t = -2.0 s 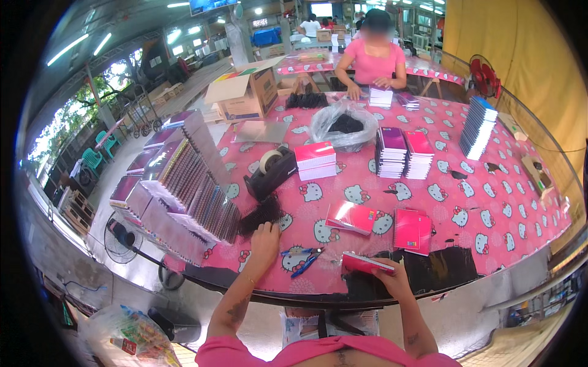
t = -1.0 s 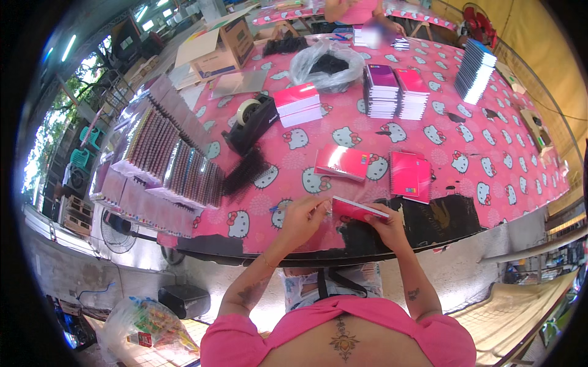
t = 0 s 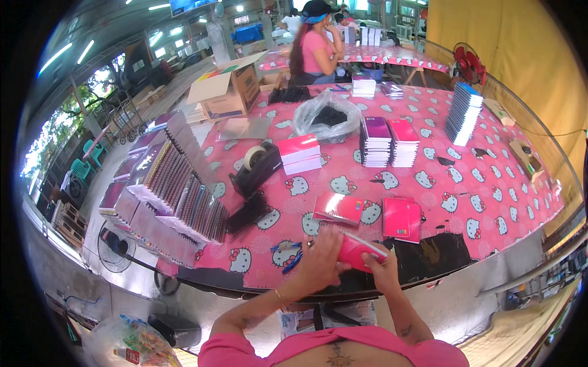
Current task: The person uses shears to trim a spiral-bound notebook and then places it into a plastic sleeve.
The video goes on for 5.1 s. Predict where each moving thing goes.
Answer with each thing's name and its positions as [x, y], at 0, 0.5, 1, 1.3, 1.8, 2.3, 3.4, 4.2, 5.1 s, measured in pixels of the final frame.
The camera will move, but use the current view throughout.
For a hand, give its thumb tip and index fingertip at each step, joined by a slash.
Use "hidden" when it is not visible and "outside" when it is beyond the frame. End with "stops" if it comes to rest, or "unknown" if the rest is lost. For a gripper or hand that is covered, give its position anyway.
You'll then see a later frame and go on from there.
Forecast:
pink notebook: [360, 251] [354, 259] [358, 262] [362, 260] [346, 249] [366, 258] [374, 237] [367, 248] [370, 247]
blue-handled shears: [290, 256] [290, 256] [290, 256] [290, 256] [290, 256] [290, 256] [300, 251] [327, 262] [311, 247]
black spiral coil: [345, 233] hidden hidden hidden [343, 243] [370, 254] [358, 242] [351, 253] [358, 253]
left hand: [347, 264]/[336, 237] [350, 246]/[331, 210] [358, 277]/[348, 243] [364, 273]/[355, 239] [361, 279]/[359, 247] [362, 257]/[364, 248] [304, 258]/[300, 238] [326, 249]/[333, 259] [309, 255]/[309, 243]
right hand: [360, 258]/[360, 250] [353, 260]/[351, 250] [353, 265]/[350, 255] [357, 260]/[353, 251] [354, 254]/[351, 245] [360, 261]/[360, 249] [370, 268]/[370, 257] [364, 280]/[362, 267] [374, 272]/[372, 263]

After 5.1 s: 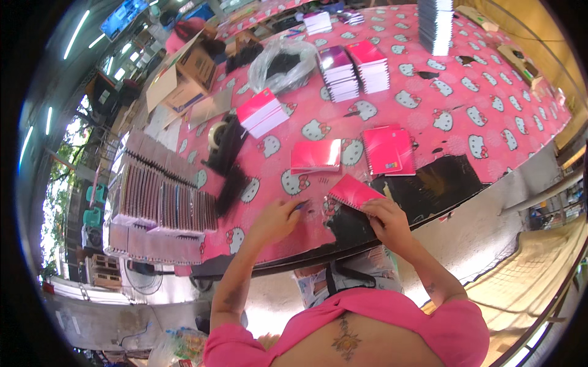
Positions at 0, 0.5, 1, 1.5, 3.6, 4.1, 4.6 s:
pink notebook: [356, 194] [389, 144] stops
pink notebook: [315, 154] [315, 154] [315, 154] [315, 154] [314, 156] [323, 158] [334, 196]
blue-handled shears: [299, 206] [275, 209] stops
black spiral coil: [345, 203] [404, 147] [404, 148] [404, 148] hidden hidden hidden
left hand: [299, 215]/[298, 202] [314, 172]/[313, 157] [313, 177]/[313, 167] [287, 105]/[281, 84] [322, 171]/[319, 153] [321, 171]/[325, 160] [337, 204]/[335, 190]
right hand: [371, 218]/[365, 209] [413, 135]/[404, 132] [412, 124]/[410, 120] [408, 124]/[406, 121] unknown

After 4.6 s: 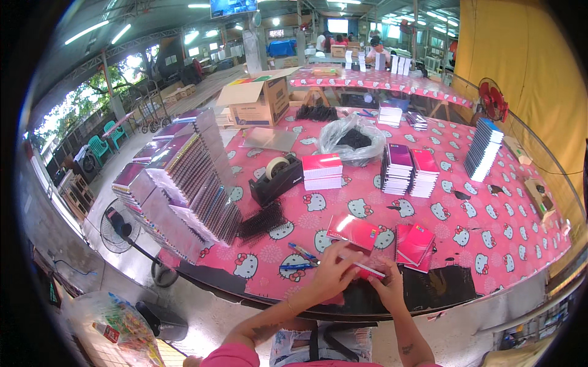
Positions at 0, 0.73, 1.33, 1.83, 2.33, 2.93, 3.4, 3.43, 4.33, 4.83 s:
pink notebook: [363, 266] [363, 278] [359, 280] [361, 281] [365, 280] [359, 284] [357, 282] [357, 282] [348, 275] [349, 276]
black spiral coil: hidden hidden hidden hidden hidden [336, 274] [334, 269] [334, 270] [320, 265] [322, 268]
left hand: [358, 274]/[362, 262] [284, 226]/[282, 217] [284, 231]/[285, 220] [278, 230]/[280, 217] [281, 231]/[281, 218] [338, 280]/[339, 261] [346, 283]/[351, 267] [346, 283]/[351, 268] [321, 271]/[321, 258] [320, 276]/[322, 266]
right hand: [367, 280]/[376, 259] [370, 284]/[372, 275] [367, 286]/[366, 276] [361, 289]/[360, 278] [361, 287]/[360, 277] [359, 288]/[358, 278] stops

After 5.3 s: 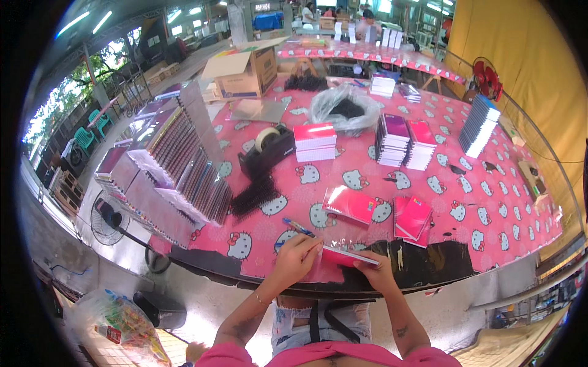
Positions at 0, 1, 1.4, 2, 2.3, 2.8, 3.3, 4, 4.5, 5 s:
black spiral coil: [318, 245] [321, 245] [325, 250] [328, 248] [332, 250] [338, 255] [344, 259] hidden hidden hidden
left hand: [317, 248]/[320, 238] [320, 247]/[321, 238] [324, 256]/[324, 245] [334, 258]/[327, 232] [341, 267]/[326, 233] [349, 277]/[339, 244] [341, 266]/[340, 252] [357, 282]/[352, 246] [354, 269]/[354, 251] [351, 265]/[353, 253]
right hand: [355, 263]/[353, 253] [354, 263]/[353, 254] [354, 265]/[352, 256] [350, 266]/[349, 255] [346, 267]/[345, 256] [348, 268]/[346, 256] [343, 268]/[341, 258] [345, 266]/[341, 256] stops

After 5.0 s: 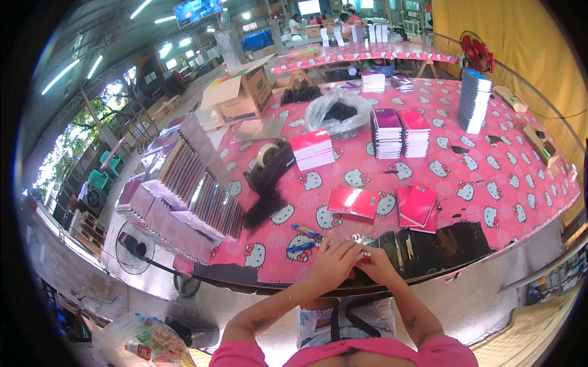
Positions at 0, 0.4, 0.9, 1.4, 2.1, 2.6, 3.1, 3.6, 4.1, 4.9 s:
pink notebook: [361, 257] [361, 253] [362, 256] [362, 257] [362, 258] [361, 252] [362, 252] [370, 247] [369, 253] [370, 253]
blue-handled shears: [307, 239] [307, 239] [307, 239] [307, 239] [307, 239] [307, 239] [307, 239] [313, 241] [330, 255] [340, 259]
left hand: [360, 260]/[360, 247] [359, 254]/[359, 245] [360, 256]/[361, 247] [360, 258]/[360, 247] [360, 260]/[361, 249] [358, 257]/[362, 244] [357, 256]/[363, 243] [325, 248]/[326, 225] [322, 243]/[330, 248] [337, 248]/[343, 260]
right hand: [353, 264]/[353, 250] [365, 257]/[365, 245] [372, 251]/[369, 248] [372, 252]/[370, 249] [372, 255]/[371, 252] [372, 250]/[373, 244] [371, 251]/[371, 243] [380, 268]/[371, 251] [375, 279]/[370, 259] [375, 278]/[370, 259]

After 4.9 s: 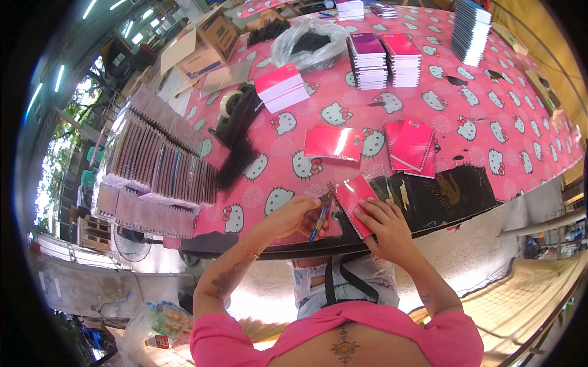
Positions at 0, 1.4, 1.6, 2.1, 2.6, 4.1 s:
pink notebook: [358, 204] [361, 203] [363, 198] [412, 140] stops
pink notebook: [334, 143] [334, 143] [334, 143] [334, 143] [334, 143] [350, 203]
blue-handled shears: [321, 218] [294, 201] [284, 204] [222, 220] stops
black spiral coil: [345, 211] [348, 213] [357, 204] hidden hidden [427, 149]
left hand: [319, 200]/[328, 213] [309, 203]/[307, 193] [301, 183]/[299, 169] [308, 162]/[307, 148] [322, 104]/[319, 87] [249, 171]/[245, 167]
right hand: [366, 233]/[359, 211] [370, 231]/[362, 209] [377, 219]/[367, 198] [391, 169]/[404, 143] [407, 160]/[414, 146] [357, 207]/[358, 194]

